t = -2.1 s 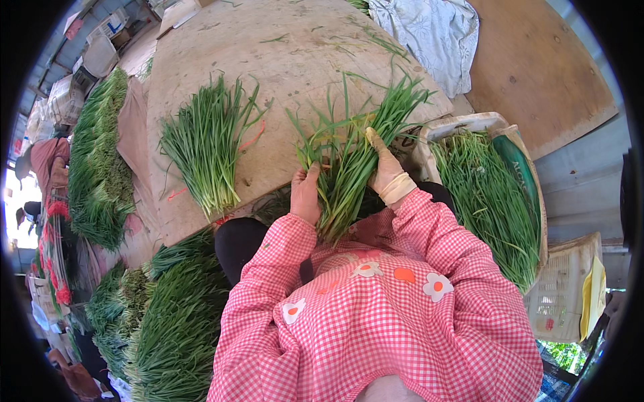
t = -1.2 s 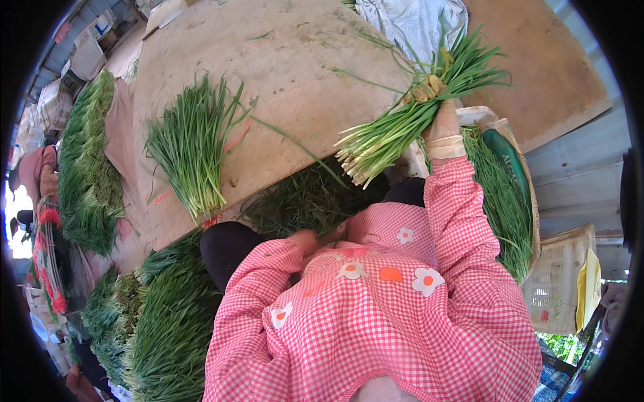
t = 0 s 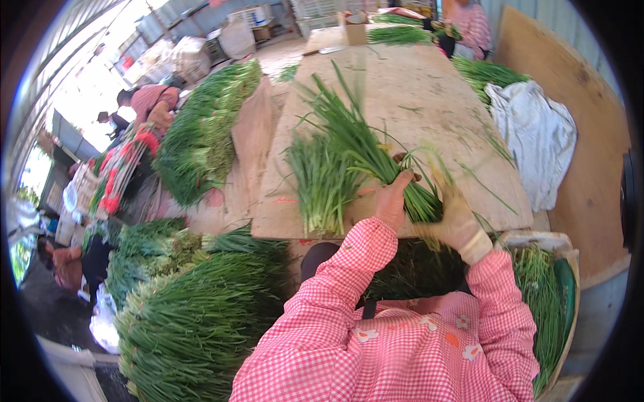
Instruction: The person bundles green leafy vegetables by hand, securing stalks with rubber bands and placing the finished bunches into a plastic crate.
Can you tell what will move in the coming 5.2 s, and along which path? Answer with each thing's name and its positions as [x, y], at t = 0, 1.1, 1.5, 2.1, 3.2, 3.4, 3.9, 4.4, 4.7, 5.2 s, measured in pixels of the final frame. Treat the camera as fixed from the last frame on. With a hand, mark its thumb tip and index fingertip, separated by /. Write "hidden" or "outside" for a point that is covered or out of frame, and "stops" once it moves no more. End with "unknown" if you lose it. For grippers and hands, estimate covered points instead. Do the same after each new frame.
bunch of green garlic chives: [370, 153] [358, 221] [369, 223] [366, 226] [363, 226] [364, 225] [372, 224] [369, 227] [374, 226] [377, 237]
left hand: [407, 172]/[410, 173] [350, 199]/[361, 194] [366, 204]/[374, 199] [361, 204]/[368, 199] [374, 225]/[382, 219] [373, 226]/[382, 219] [382, 232]/[389, 226] [368, 206]/[372, 215] [363, 200]/[369, 204] [371, 222]/[380, 223]
right hand: [420, 226]/[440, 170] [453, 260]/[460, 246] [421, 268]/[423, 270] [413, 277]/[416, 271] [418, 211]/[409, 217] [415, 227]/[410, 238] [419, 210]/[398, 206] [490, 185]/[480, 190] [428, 272]/[422, 263] [480, 244]/[471, 250]

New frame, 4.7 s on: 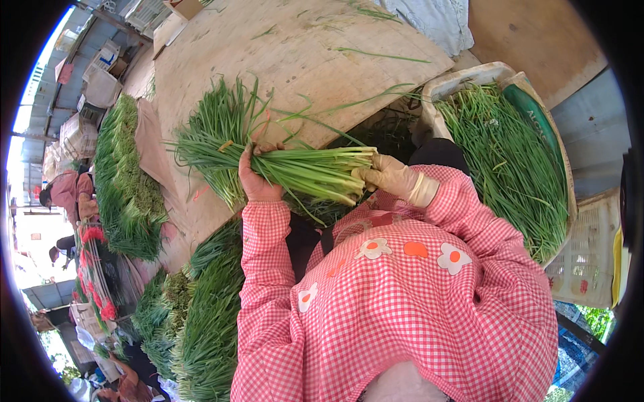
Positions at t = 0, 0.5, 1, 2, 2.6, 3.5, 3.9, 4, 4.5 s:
bunch of green garlic chives: [272, 164] [283, 171] [272, 170] [268, 174] [265, 169] [262, 175] [269, 176] [273, 176] [267, 172]
left hand: [249, 148]/[255, 148] [269, 161]/[280, 155] [263, 162]/[264, 154] [253, 163]/[257, 154] [249, 162]/[255, 146] [239, 166]/[247, 159] [244, 167]/[252, 163] [249, 165]/[259, 161] [245, 166]/[254, 158]
right hand: [355, 171]/[346, 164] [397, 111]/[391, 122] [357, 165]/[355, 168] [424, 117]/[414, 126] [387, 190]/[388, 208] [401, 168]/[400, 162] [364, 147]/[356, 137] [354, 145]/[346, 142] [374, 156]/[369, 161]

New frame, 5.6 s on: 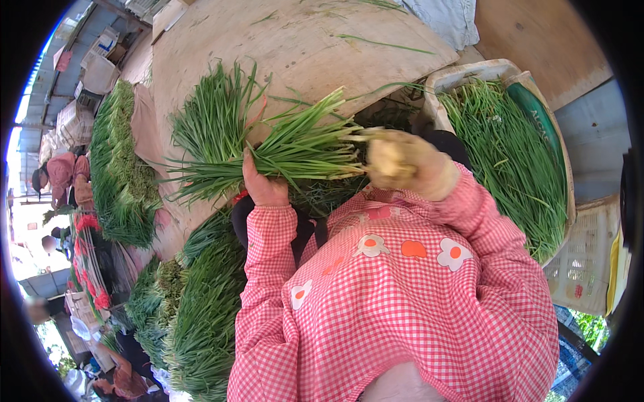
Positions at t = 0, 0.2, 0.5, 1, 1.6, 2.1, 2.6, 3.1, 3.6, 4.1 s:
bunch of green garlic chives: [266, 161] [264, 159] [271, 159] [262, 163] [261, 157] [254, 154] [286, 108] [329, 103] [310, 119] [312, 114]
left hand: [248, 150]/[257, 139] [245, 149]/[254, 136] [250, 146]/[261, 138] [238, 152]/[250, 144] [259, 142]/[267, 140] [245, 139]/[251, 136] [285, 91]/[293, 94] [312, 163]/[308, 158] [341, 155]/[354, 148] [354, 162]/[356, 150]
right hand: [390, 149]/[377, 160] [371, 176]/[372, 169] [340, 186]/[341, 180] [376, 129]/[375, 122] [385, 139]/[381, 107] [390, 135]/[390, 111] [336, 175]/[339, 160] [358, 147]/[355, 167] [349, 166]/[346, 186] [361, 155]/[368, 158]

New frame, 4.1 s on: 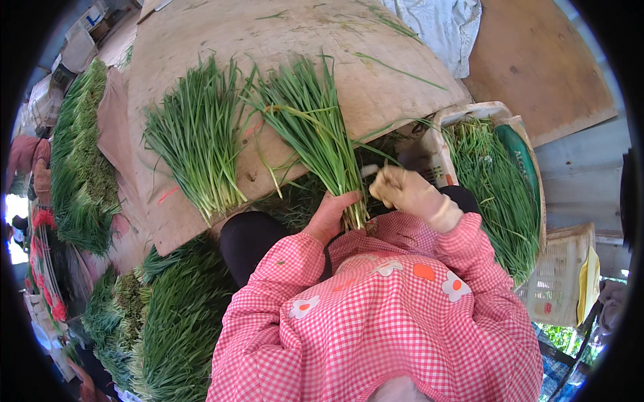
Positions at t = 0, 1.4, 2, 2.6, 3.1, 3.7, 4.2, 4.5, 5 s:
bunch of green garlic chives: [317, 136] [315, 135] [318, 130] [317, 137] [334, 142] [331, 137] [327, 138] [313, 138] [315, 133]
left hand: [359, 194]/[360, 182] [347, 178]/[352, 179] [328, 170]/[348, 168] [348, 185]/[357, 182] [353, 195]/[356, 185] [341, 184]/[353, 185] [348, 180]/[352, 183] [330, 170]/[347, 176] [340, 180]/[345, 175]
right hand: [374, 191]/[378, 194] [484, 147]/[479, 137] [373, 181]/[363, 186] [364, 205]/[367, 218] [357, 180]/[342, 126] [355, 214]/[357, 207] [515, 203]/[496, 203] [399, 198]/[412, 164] [378, 187]/[371, 188]

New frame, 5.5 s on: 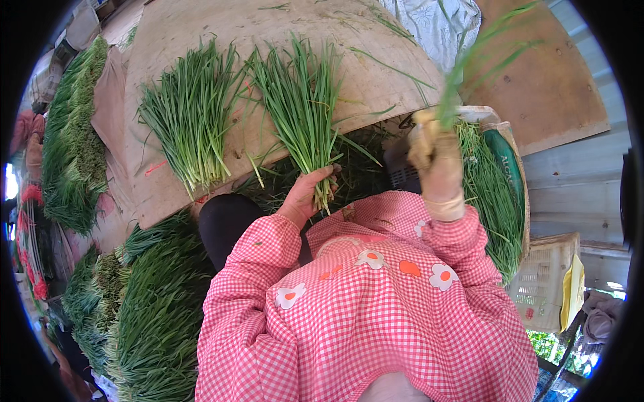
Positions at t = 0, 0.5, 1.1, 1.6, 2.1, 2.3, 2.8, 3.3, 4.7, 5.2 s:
bunch of green garlic chives: [304, 119] [307, 119] [311, 122] [311, 124] [302, 122] [304, 120] [308, 133] [325, 136] [318, 139] [316, 140]
left hand: [327, 167]/[333, 166] [320, 161]/[335, 164] [333, 169]/[338, 168] [333, 170]/[338, 168] [325, 172]/[331, 169] [323, 176]/[326, 167] [323, 189]/[328, 178] [329, 210]/[332, 197] [330, 205]/[331, 193] [322, 189]/[328, 187]
right hand: [436, 127]/[412, 125] [349, 170]/[345, 168] [344, 175]/[338, 182] [349, 173]/[344, 185] [349, 212]/[352, 215] [359, 187]/[361, 185] [351, 162]/[347, 151] [352, 153]/[353, 143] [324, 185]/[333, 187] [343, 193]/[346, 198]

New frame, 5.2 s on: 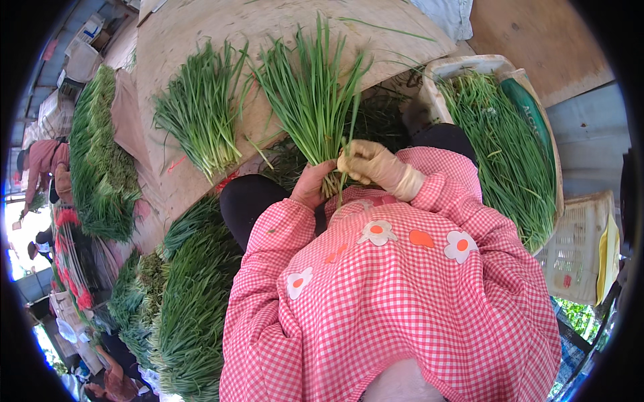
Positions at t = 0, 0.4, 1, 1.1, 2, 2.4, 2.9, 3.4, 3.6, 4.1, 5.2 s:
bunch of green garlic chives: [315, 111] [305, 110] [325, 110] [322, 111] [315, 110] [311, 106] [312, 104] [334, 102] [322, 106] [331, 102] [384, 87]
left hand: [332, 157]/[339, 154] [324, 156]/[331, 149] [342, 167]/[348, 158] [339, 169]/[344, 158] [341, 161]/[341, 151] [339, 157]/[340, 149] [338, 157]/[337, 152] [346, 173]/[347, 168] [338, 166]/[339, 161] [339, 178]/[342, 171] [319, 171]/[308, 140]
right hand: [346, 156]/[351, 161] [383, 146]/[383, 126] [384, 115]/[381, 116] [404, 89]/[399, 96] [406, 87]/[411, 86] [338, 174]/[347, 166] [361, 152]/[357, 133] [367, 92]/[367, 89] [420, 68]/[421, 63] [342, 138]/[342, 135] [353, 110]/[346, 104]

